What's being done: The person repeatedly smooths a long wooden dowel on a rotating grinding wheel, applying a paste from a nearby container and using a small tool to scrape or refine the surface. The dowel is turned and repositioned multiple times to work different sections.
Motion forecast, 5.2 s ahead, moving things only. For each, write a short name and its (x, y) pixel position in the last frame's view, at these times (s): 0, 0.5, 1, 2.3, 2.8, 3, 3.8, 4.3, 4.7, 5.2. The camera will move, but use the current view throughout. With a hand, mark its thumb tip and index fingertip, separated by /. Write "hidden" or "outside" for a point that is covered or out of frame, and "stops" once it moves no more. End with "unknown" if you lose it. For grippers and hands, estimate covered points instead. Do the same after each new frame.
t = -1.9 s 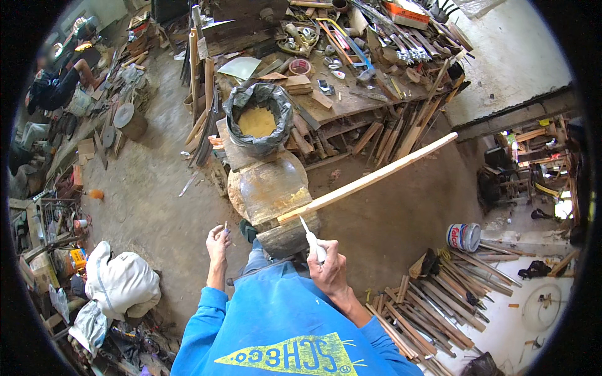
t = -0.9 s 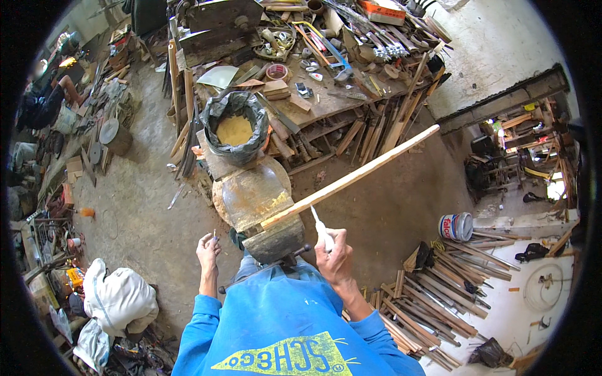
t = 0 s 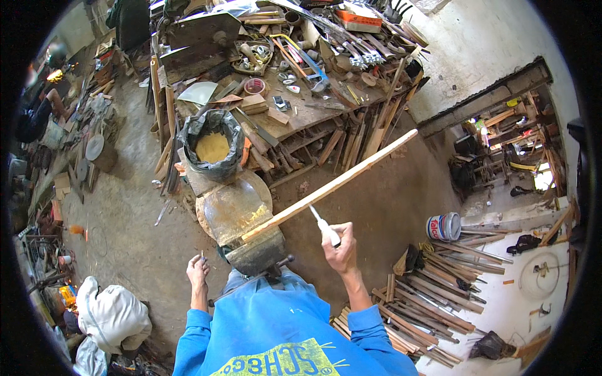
white glue bottle with nozzle: (327, 231) (311, 240) (273, 247) (207, 142) stops
left hand: (202, 258)/(199, 255) (203, 259)/(200, 256) (205, 258)/(202, 255) (209, 281)/(206, 278) (209, 280)/(205, 277) (209, 280)/(205, 278) (207, 284)/(203, 282) (207, 287)/(203, 284) (202, 283)/(199, 280) (192, 274)/(189, 271)
right hand: (324, 233)/(333, 228) (306, 244)/(315, 238) (270, 252)/(281, 241) (258, 231)/(259, 225) (254, 241)/(252, 237) (266, 233)/(267, 229) (251, 260)/(242, 242) (288, 227)/(297, 206) (260, 243)/(272, 219) (251, 256)/(253, 236)

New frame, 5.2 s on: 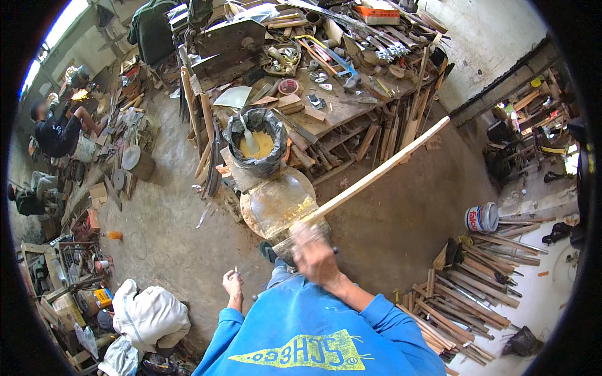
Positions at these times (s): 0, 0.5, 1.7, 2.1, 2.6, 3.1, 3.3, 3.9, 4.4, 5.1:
long pale wooden stick: (372, 176) (372, 176) (397, 151) (381, 163) (389, 168) (391, 178) (392, 173) (375, 256) (389, 247) (479, 166)
metal vise handle: (292, 275) (292, 275) (316, 254) (321, 265) (333, 259) (333, 259) (333, 259) hidden hidden hidden
left hand: (235, 272)/(232, 269) (190, 219)/(188, 214) (332, 200)/(336, 186) (331, 201)/(339, 186) (374, 189)/(369, 197) (328, 223)/(323, 242) (310, 233)/(311, 212) (421, 304)/(413, 262) (398, 287)/(387, 265) (507, 236)/(519, 170)
right hand: (297, 248)/(299, 228) (281, 287)/(278, 280) (349, 234)/(339, 235) (324, 257)/(313, 261) (395, 190)/(373, 182) (412, 154)/(402, 155) (426, 155)/(415, 154) (385, 219)/(372, 225) (425, 231)/(413, 224) (466, 197)/(466, 197)

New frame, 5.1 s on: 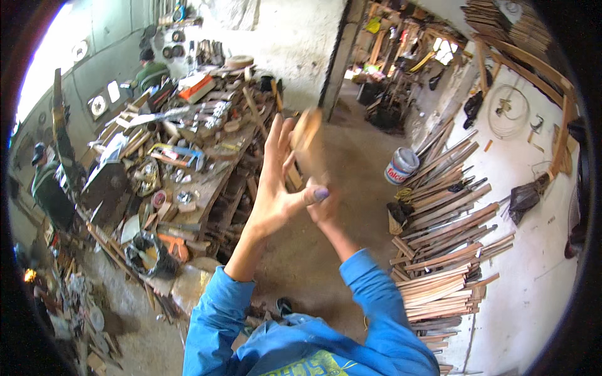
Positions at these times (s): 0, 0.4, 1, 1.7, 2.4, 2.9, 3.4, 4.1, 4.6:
long pale wooden stick: (312, 150) (345, 195) (357, 207) (343, 193) (268, 231) (71, 270) (152, 330) (205, 331) (203, 334)
left hand: (318, 193)/(289, 138) (348, 261)/(355, 236) (356, 252)/(363, 230) (314, 187)/(311, 174) (265, 235)/(253, 221) (28, 254)/(34, 237) (163, 344)/(149, 334) (224, 329)/(215, 317) (221, 331)/(215, 320)
right hand: (314, 183)/(317, 183) (334, 193)/(339, 195) (346, 187)/(344, 194) (339, 239)/(340, 229) (287, 255)/(281, 248) (221, 329)/(191, 298) (246, 360)/(237, 350) (259, 326)/(253, 322) (262, 365)/(268, 358)

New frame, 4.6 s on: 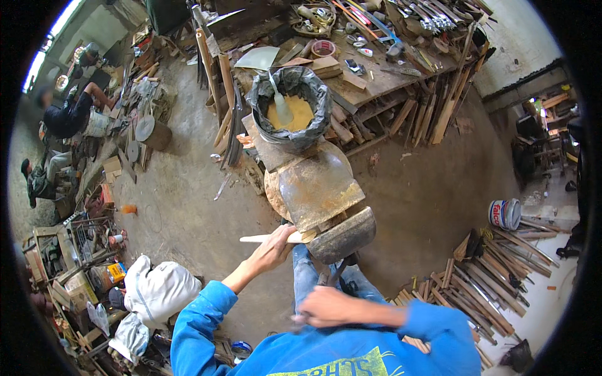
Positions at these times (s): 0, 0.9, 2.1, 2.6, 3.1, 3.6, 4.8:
long pale wooden stick: (273, 238) (273, 239) (265, 244) (269, 241) (270, 241) (270, 241) (296, 234)
white glue bottle with nozzle: (281, 106) (281, 106) (281, 106) (281, 106) (281, 106) (281, 106) (349, 82)
metal vise handle: (310, 303) (392, 260) hidden hidden hidden hidden hidden
left hand: (295, 245)/(298, 229) (291, 246)/(293, 230) (293, 248)/(289, 233) (301, 254)/(295, 235) (291, 261)/(290, 244) (316, 260)/(306, 237) (289, 248)/(312, 230)
right hand: (309, 315)/(319, 309) (432, 238)/(417, 260) (307, 115)/(303, 108) (330, 219)/(331, 212) (316, 239)/(311, 235) (323, 232)/(330, 220) (345, 60)/(348, 70)

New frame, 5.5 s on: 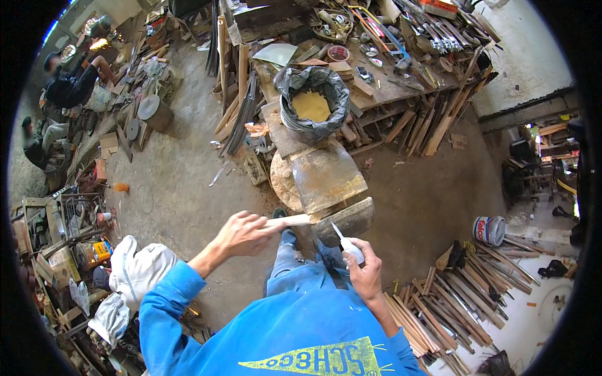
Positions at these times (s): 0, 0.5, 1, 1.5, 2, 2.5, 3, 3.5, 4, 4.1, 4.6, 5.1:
white glue bottle with nozzle: (350, 247) (332, 251) (330, 252) (332, 250) (335, 248) (330, 248) (286, 248) (239, 227) (245, 230) (244, 224) stops
left hand: (268, 239)/(287, 220) (269, 235)/(273, 221) (262, 245)/(265, 235) (262, 244)/(263, 236) (259, 242)/(261, 234) (258, 241)/(259, 234) (286, 247)/(295, 241) (240, 227)/(243, 214) (245, 230)/(249, 222) (244, 222)/(248, 214) stops
right hand: (345, 252)/(351, 240) (329, 258)/(340, 247) (328, 257)/(337, 248) (328, 256)/(338, 247) (330, 253)/(340, 245) (326, 251)/(336, 245) (288, 259)/(300, 247) (311, 118)/(308, 112) (326, 223)/(325, 218) (323, 224)/(321, 219) (321, 222)/(319, 218) (317, 241)/(313, 222)

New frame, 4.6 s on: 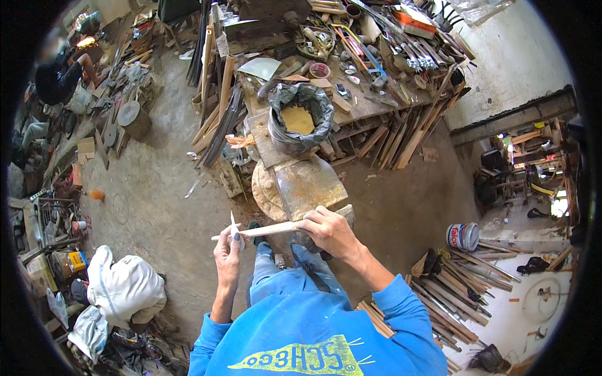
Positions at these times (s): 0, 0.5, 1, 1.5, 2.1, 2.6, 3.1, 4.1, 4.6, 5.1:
long pale wooden stick: (261, 231) (261, 231) (261, 231) (261, 231) (261, 231) (261, 231) (258, 230) (234, 246) (283, 246) (458, 184)
white glue bottle with nozzle: (235, 236) (232, 234) (238, 231) (236, 231) (253, 186) (303, 109) (304, 126) (304, 126) (304, 126) hidden
metal vise handle: hidden hidden hidden hidden hidden hidden (324, 260) (294, 260) stops
left hand: (237, 235)/(240, 226) (234, 233)/(236, 224) (241, 230)/(243, 221) (239, 230)/(240, 221) (258, 188)/(256, 177) (305, 114)/(304, 101) (259, 234)/(261, 217) (234, 253)/(240, 242) (282, 265)/(278, 251) unknown
right hand: (305, 229)/(303, 225) (302, 247)/(298, 229) (309, 232)/(314, 224) (286, 257)/(293, 242) (274, 262)/(277, 243) (299, 265)/(300, 252) (322, 243)/(318, 245) (284, 281)/(278, 271) (341, 281)/(346, 278) (371, 282)/(396, 220)

